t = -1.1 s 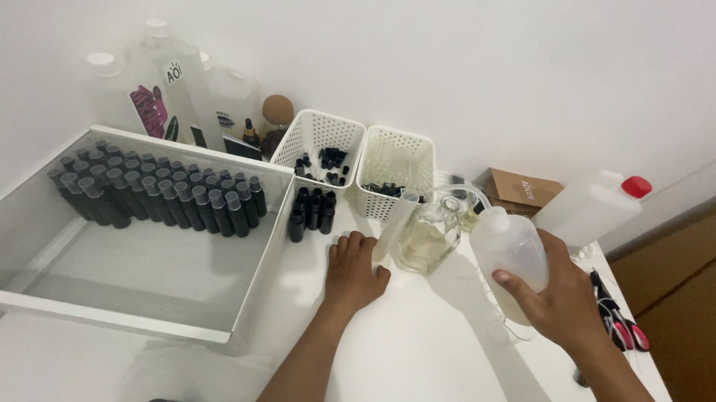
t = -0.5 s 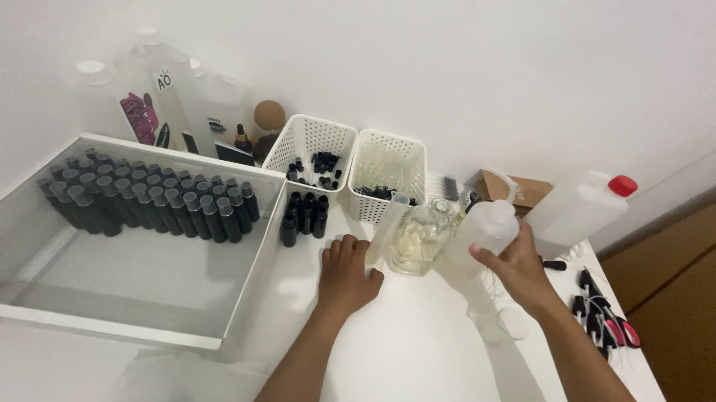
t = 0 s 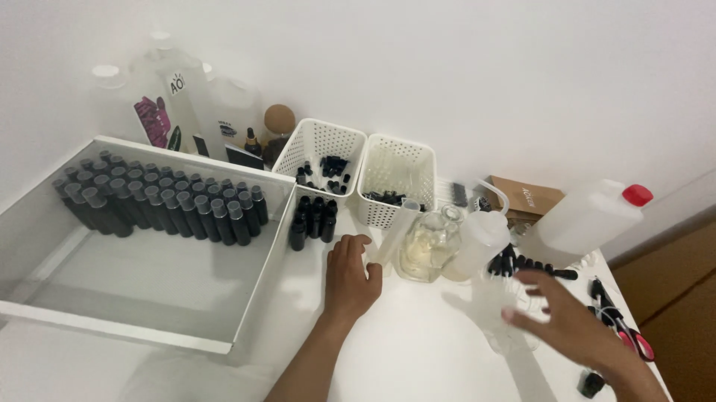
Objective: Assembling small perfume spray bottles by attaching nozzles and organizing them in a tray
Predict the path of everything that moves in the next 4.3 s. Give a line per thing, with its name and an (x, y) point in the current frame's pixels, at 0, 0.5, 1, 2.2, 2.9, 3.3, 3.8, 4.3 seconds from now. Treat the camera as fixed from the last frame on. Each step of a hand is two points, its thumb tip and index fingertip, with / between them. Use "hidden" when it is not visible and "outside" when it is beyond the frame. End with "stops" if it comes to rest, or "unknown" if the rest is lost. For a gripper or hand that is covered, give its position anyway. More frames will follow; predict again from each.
clear plastic graduated cylinder: (394, 234) (394, 234) (392, 238) (434, 237) (430, 234) stops
small clear beaker: (510, 328) (416, 301) (331, 240) (391, 261) stops
left hand: (369, 265)/(370, 245) (426, 329)/(407, 266) (344, 254)/(323, 226) (406, 271)/(387, 239) stops
right hand: (504, 313)/(513, 277) (432, 315)/(449, 270) (390, 229)/(402, 215) (459, 242)/(456, 233) (453, 239)/(450, 231) stops

